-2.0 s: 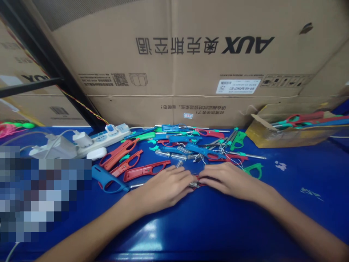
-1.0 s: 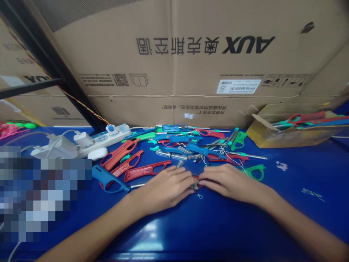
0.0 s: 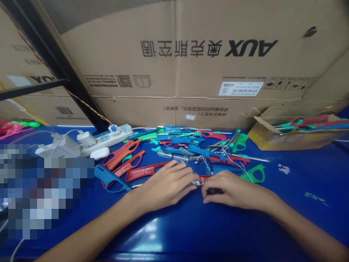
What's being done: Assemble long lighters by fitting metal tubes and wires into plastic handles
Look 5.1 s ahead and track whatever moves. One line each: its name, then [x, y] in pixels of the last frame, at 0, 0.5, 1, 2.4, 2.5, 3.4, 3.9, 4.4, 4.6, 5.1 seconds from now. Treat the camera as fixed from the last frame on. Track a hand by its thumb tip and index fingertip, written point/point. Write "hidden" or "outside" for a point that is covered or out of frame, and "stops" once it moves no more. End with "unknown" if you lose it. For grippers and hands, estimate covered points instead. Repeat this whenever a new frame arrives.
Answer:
clear lighter gas tank: [195, 183] [198, 186] [198, 186] [195, 189] [195, 189] [168, 157] [177, 161] [179, 161] [180, 161] [182, 159]
small dark-handled screwdriver: [215, 191] [222, 178] [220, 179] [220, 192] [220, 192] [236, 159] [261, 155] [290, 156] [292, 155] [290, 157]
left hand: [197, 187]/[198, 182] [199, 190]/[200, 185] [198, 186]/[198, 186] [197, 194]/[199, 190] [197, 194]/[198, 190] [169, 157]/[172, 157] [174, 157]/[179, 163] [177, 158]/[181, 166] [179, 161]/[183, 167] [181, 161]/[186, 162]
right hand: [205, 202]/[204, 202] [205, 186]/[208, 188] [205, 184]/[207, 189] [204, 194]/[198, 195] [204, 195]/[198, 196] [225, 156]/[220, 155] [245, 161]/[249, 167] [267, 147]/[284, 155] [266, 144]/[281, 154] [269, 155]/[287, 158]

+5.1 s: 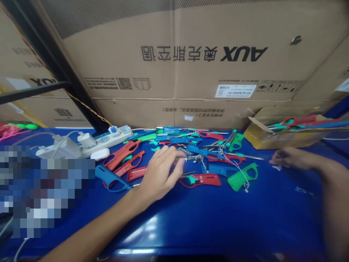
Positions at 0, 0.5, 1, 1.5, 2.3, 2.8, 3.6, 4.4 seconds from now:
clear lighter gas tank: [182, 158] [181, 155] [192, 166] [193, 170] [195, 176] [197, 178] [191, 166] [194, 167]
small dark-handled screwdriver: [282, 154] [239, 150] [221, 164] [221, 166] [221, 173] [222, 177] [220, 172] hidden
left hand: [181, 160]/[185, 161] [183, 160]/[186, 158] [190, 171]/[196, 167] [194, 175]/[196, 169] [197, 181]/[197, 175] [195, 180]/[196, 180] [192, 171]/[195, 165] [194, 173]/[195, 167]
right hand: [263, 153]/[280, 156] [225, 150]/[225, 151] [209, 165]/[207, 165] [208, 168]/[203, 167] [207, 177]/[201, 174] [213, 177]/[211, 183] [209, 174]/[205, 175] [209, 175]/[204, 181]

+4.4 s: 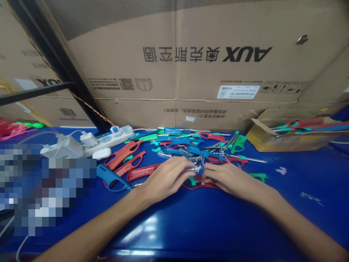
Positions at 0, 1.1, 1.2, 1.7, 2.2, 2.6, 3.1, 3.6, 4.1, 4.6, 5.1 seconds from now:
red lighter handle with metal tube and green trigger: [195, 183] [195, 183] [195, 183] [192, 188] stops
clear lighter gas tank: [194, 169] [195, 171] [195, 171] [196, 173] [195, 174] [196, 174] [196, 172] [195, 172] [192, 165] [195, 172] [209, 174]
small dark-handled screwdriver: hidden hidden hidden hidden hidden hidden [216, 180] [296, 161] [239, 154] [232, 164] [223, 175]
left hand: [194, 175]/[195, 169] [194, 176]/[196, 171] [194, 177]/[196, 171] [194, 177]/[196, 173] [195, 178]/[196, 173] [194, 178]/[196, 173] [194, 177]/[196, 172] [194, 177]/[195, 172] [190, 170]/[193, 167] [195, 174]/[199, 170] [189, 201]/[190, 184]
right hand: [209, 178]/[205, 184] [205, 182]/[203, 184] [205, 182]/[202, 184] [204, 187]/[201, 189] [204, 189]/[201, 191] [205, 187]/[199, 190] [210, 180]/[206, 182] [282, 158]/[287, 164] [227, 155]/[223, 153] [200, 180]/[194, 173] [209, 184]/[206, 178]

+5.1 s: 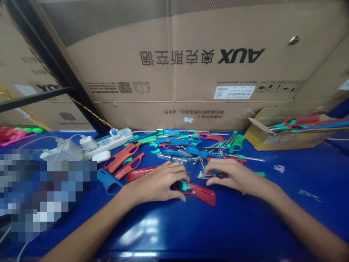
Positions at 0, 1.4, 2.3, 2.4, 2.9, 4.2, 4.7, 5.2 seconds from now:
red lighter handle with metal tube and green trigger: [190, 188] [193, 185] [196, 185] [196, 184] [195, 183] stops
clear lighter gas tank: [207, 175] [203, 181] [205, 180] [205, 180] hidden hidden [210, 178] [210, 178]
small dark-handled screwdriver: [221, 175] [217, 179] [217, 178] [217, 177] hidden hidden [229, 162] [231, 157]
left hand: [188, 202]/[190, 185] [195, 199]/[196, 180] [195, 198]/[201, 183] [195, 198]/[200, 180] [187, 184]/[186, 181] [182, 184]/[180, 184] [184, 181]/[179, 175] [152, 140]/[155, 139]
right hand: [208, 184]/[205, 178] [205, 184]/[199, 182] [206, 182]/[205, 183] [207, 182]/[206, 183] [207, 186]/[196, 181] [205, 189]/[194, 186] [218, 163]/[210, 159] [221, 157]/[215, 155]

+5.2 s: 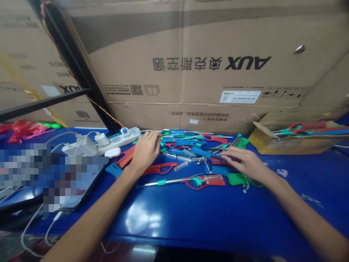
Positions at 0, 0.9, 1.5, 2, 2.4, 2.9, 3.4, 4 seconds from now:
red lighter handle with metal tube and green trigger: [197, 181] [200, 182] [199, 190] [190, 204] [188, 203] stops
clear lighter gas tank: [213, 178] [209, 179] hidden hidden hidden [194, 196] stops
small dark-handled screwdriver: [234, 159] hidden hidden [241, 201] [240, 203] stops
left hand: [160, 139]/[162, 139] [196, 176]/[196, 176] [197, 176]/[196, 177] [186, 192]/[188, 192] [184, 192]/[186, 196] stops
right hand: [225, 158]/[219, 156] [210, 177]/[207, 176] [207, 190]/[204, 190] [202, 201]/[193, 198] stops

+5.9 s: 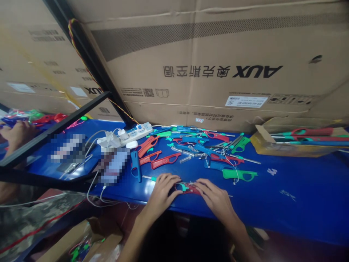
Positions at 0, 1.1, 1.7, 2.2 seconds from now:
small dark-handled screwdriver: [229, 196] [232, 201] [232, 202] [232, 204]
left hand: [183, 190]/[183, 181] [188, 195]/[189, 184] [190, 192]/[193, 186] [190, 192]/[193, 187]

